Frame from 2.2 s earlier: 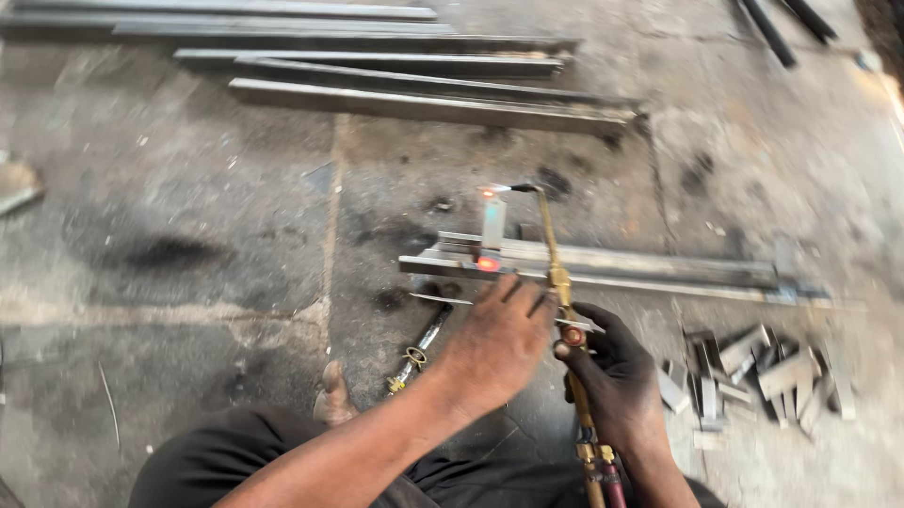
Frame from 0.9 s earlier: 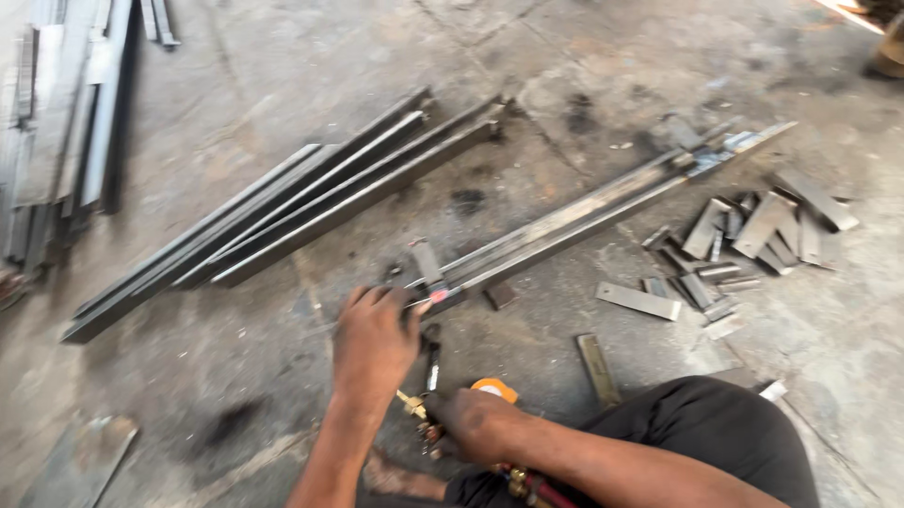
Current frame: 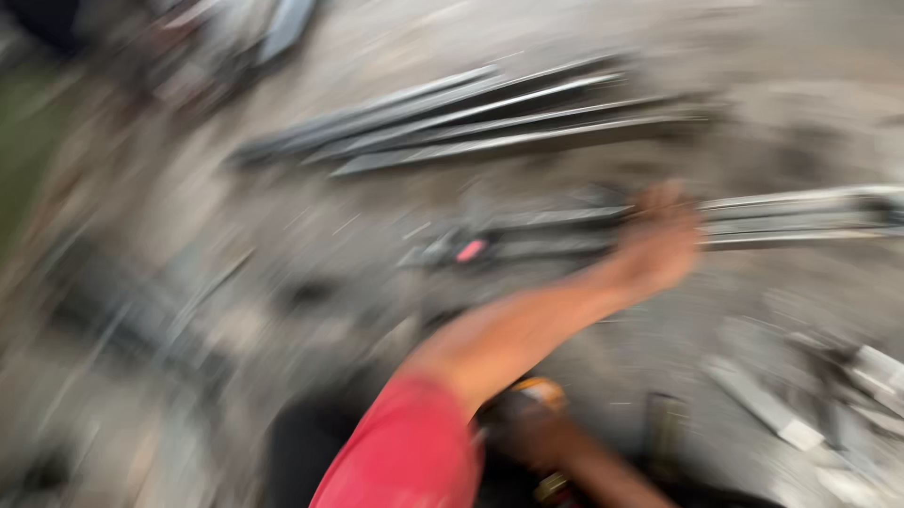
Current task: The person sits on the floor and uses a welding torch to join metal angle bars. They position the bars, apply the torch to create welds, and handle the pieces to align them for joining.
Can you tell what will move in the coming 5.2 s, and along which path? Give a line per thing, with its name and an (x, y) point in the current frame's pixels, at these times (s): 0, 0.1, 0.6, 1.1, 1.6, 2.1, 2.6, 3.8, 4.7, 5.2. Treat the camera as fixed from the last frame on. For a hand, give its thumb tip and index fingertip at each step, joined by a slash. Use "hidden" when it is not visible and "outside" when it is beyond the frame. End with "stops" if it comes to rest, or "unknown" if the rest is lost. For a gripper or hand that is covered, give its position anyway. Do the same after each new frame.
brass welding torch: (525, 466) (510, 414) (491, 365) (502, 363) (485, 368) stops
thin filler rod: (591, 188) (593, 179) (466, 223) (340, 266) (217, 309) (479, 131) hidden (376, 211) hidden hidden
welded angle bars with tabs: (657, 230) (604, 196) (316, 254) (62, 317) (127, 281) stops
pair of dark steel angle bars: (523, 141) (523, 141) (523, 141) (523, 141) (523, 141) (527, 126) (517, 160) (438, 184) (461, 253) (461, 251)
left hand: (693, 229)/(688, 217) (636, 207)/(637, 170) (286, 262)/(296, 239) (13, 346)/(7, 350) (219, 303)/(210, 285) (522, 143)/(526, 134) (541, 174)/(533, 150) (380, 174)/(378, 176) (410, 249)/(405, 272) (409, 242)/(404, 248)
right hand: (497, 438)/(503, 373) (478, 433)/(489, 367) (471, 386)/(481, 341) (447, 380)/(462, 341) (485, 415)/(491, 357) (551, 338)/(542, 324) (566, 342)/(551, 331) (551, 336)/(556, 328) (557, 375)/(566, 334) (546, 382)/(558, 350)

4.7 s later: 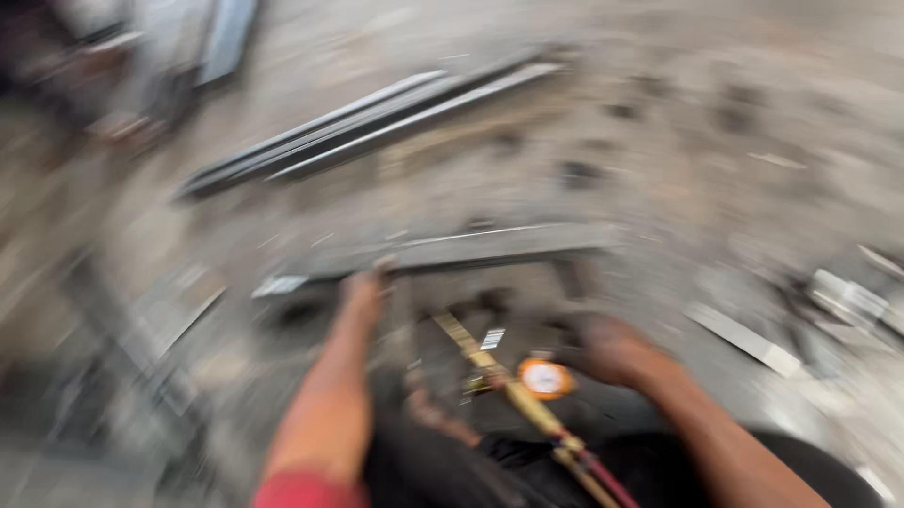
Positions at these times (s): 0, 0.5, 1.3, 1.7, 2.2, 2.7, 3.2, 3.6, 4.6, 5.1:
thin filler rod: hidden hidden (366, 235) (386, 261) (395, 250) (409, 214) (375, 135) hidden hidden (432, 274)
pair of dark steel angle bars: (438, 257) (437, 255) (405, 226) (399, 222) (416, 219) (425, 196) (434, 170) stops
pair of shiny steel angle bars: (421, 123) (421, 123) (421, 123) (421, 123) (421, 123) (421, 123) (410, 113) (398, 133) (205, 208) (446, 228)
left hand: (387, 261)/(386, 284) (384, 255)/(381, 262) (376, 236)/(365, 247) (413, 244)/(398, 242) (440, 237)/(423, 241) (445, 210)/(435, 213) (403, 120)/(401, 101) (413, 126)/(399, 115) (288, 224)/(271, 215) (390, 228)/(391, 232)
right hand: (547, 358)/(550, 317) (538, 367)/(545, 334) (528, 374)/(541, 342) (523, 379)/(538, 345) (532, 377)/(546, 348) (543, 387)/(549, 351) (541, 367)/(543, 336) (554, 349)/(553, 334) unknown

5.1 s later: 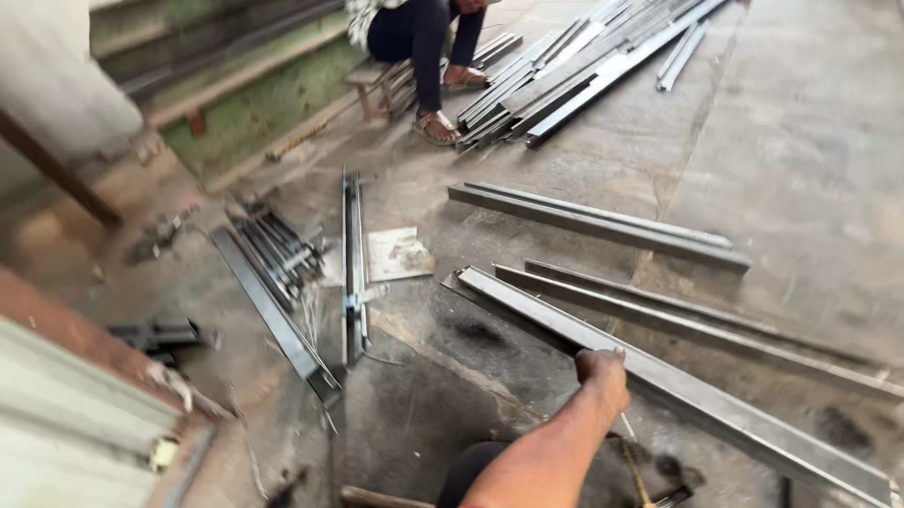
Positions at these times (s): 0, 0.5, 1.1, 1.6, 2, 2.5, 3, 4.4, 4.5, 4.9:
thin filler rod: (619, 409) hidden hidden (570, 367) (574, 367) (592, 363) (613, 348) (678, 353) (675, 352) hidden
pair of shiny steel angle bars: (657, 381) (608, 379) (658, 400) (627, 392) (623, 391) (643, 405) (641, 400) (651, 400) stops
left hand: (613, 344)/(604, 346) (563, 338)/(552, 348) (645, 322)/(627, 305) (616, 389)/(632, 374) (617, 383)/(628, 373) (628, 384)/(630, 378) (676, 379)/(670, 368) (698, 339)/(709, 320) (695, 335)/(710, 314) (718, 375)/(746, 366)

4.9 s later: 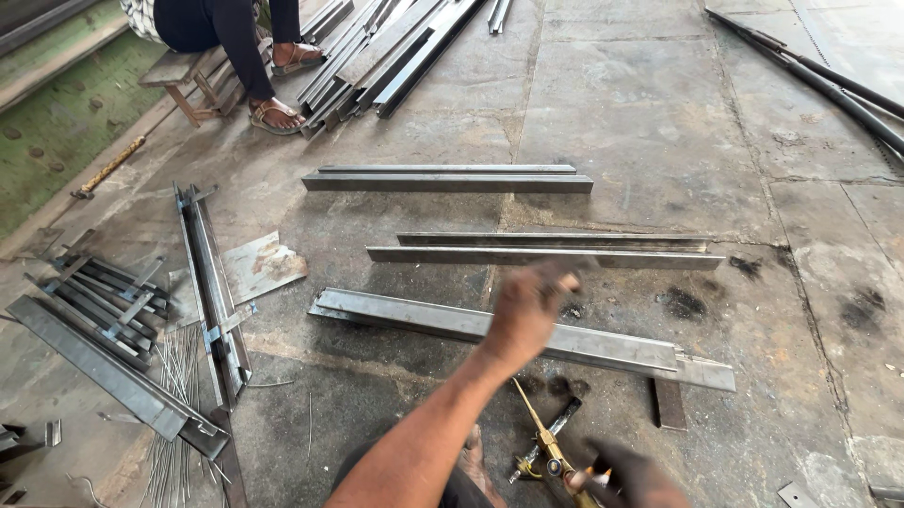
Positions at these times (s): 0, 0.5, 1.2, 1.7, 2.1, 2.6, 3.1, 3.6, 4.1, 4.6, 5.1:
brass welding torch: (552, 450) (552, 450) (552, 450) (552, 450) (552, 450) (552, 450) (552, 450) (555, 451) outside outside outside
thin filler rod: hidden hidden (598, 354) (601, 353) (601, 353) (595, 334) (586, 309) (578, 285) (583, 372) (586, 437) (585, 472)
metal spark lighter: (545, 437) (545, 437) (545, 437) (545, 437) (545, 437) (545, 437) (545, 437) (545, 437) (556, 444) (582, 421) (614, 459)
left hand: (570, 284)/(589, 267) (633, 407)/(656, 405) (636, 405)/(669, 407) (638, 406)/(677, 400) (643, 398)/(675, 399) (632, 377)/(660, 373) (654, 365)/(673, 356) (572, 300)/(567, 266) outside/(624, 478) (602, 472)/(603, 465) (603, 483)/(616, 480)
right hand: (578, 473)/(586, 436) (670, 432)/(675, 402) (687, 433)/(674, 406) (698, 419)/(683, 405) (692, 415)/(681, 406) (684, 411)/(673, 400) (694, 410)/(685, 400) (564, 491)/(570, 445) outside outside outside

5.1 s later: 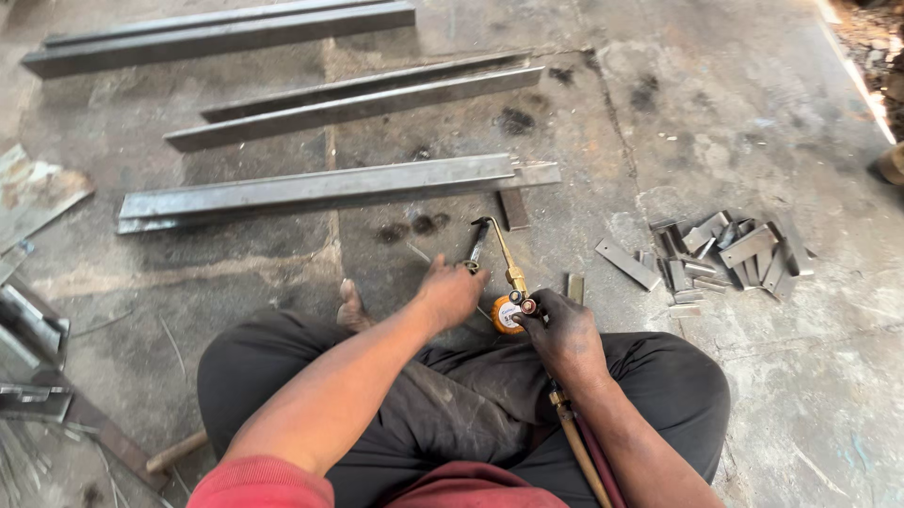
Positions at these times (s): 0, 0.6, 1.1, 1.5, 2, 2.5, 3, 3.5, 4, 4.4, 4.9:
brass welding torch: (517, 284) (527, 283) (524, 276) (528, 270) (591, 177) (574, 187) (571, 192) (572, 196) (572, 195) (574, 199) (574, 183)
thin filler rod: (452, 282) (460, 263) (445, 252) (457, 245) (482, 232) (503, 200) (514, 196) stops
metal spark lighter: (472, 262) (486, 255) (484, 248) (484, 243) stops
left hand: (467, 284)/(478, 280) (482, 292)/(489, 281) (481, 282)/(490, 277) (483, 294)/(486, 283) (526, 230)/(539, 212) (553, 235)/(580, 202) (550, 232)/(578, 207) (554, 240)/(582, 213) (555, 235)/(583, 213) (554, 240)/(583, 217) (563, 242)/(562, 232)
right hand: (522, 316)/(531, 304) (532, 312)/(537, 302) (530, 305)/(539, 289) (538, 298)/(547, 281) (606, 222)/(600, 220) (573, 211)/(581, 212) (574, 202)/(582, 205) (567, 197)/(577, 202) (567, 195)/(577, 201) (569, 190)/(582, 198) (535, 208)/(552, 217)

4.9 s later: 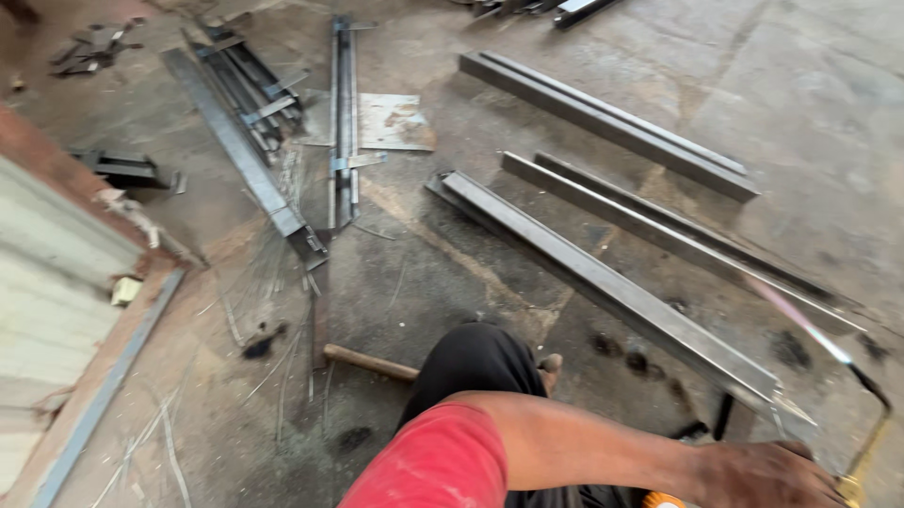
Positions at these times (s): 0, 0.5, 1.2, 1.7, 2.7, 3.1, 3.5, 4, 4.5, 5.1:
brass welding torch: (852, 487) (853, 494) (855, 507) outside outside outside outside outside outside (724, 479)
thin filler rod: (774, 446) (770, 437) (766, 443) (763, 448) (764, 505) (710, 399) (697, 324) (675, 340) (667, 337) (682, 333)
small steel bracket: hidden hidden hidden hidden hidden (730, 416) (720, 360) (692, 363) (692, 361) (701, 367)
left hand: outside outside (754, 481)/(780, 472) (781, 495)/(765, 455) outside (740, 412)/(735, 417) (721, 354)/(724, 348) (691, 362)/(701, 353) (683, 353)/(696, 352) (692, 351)/(693, 360)

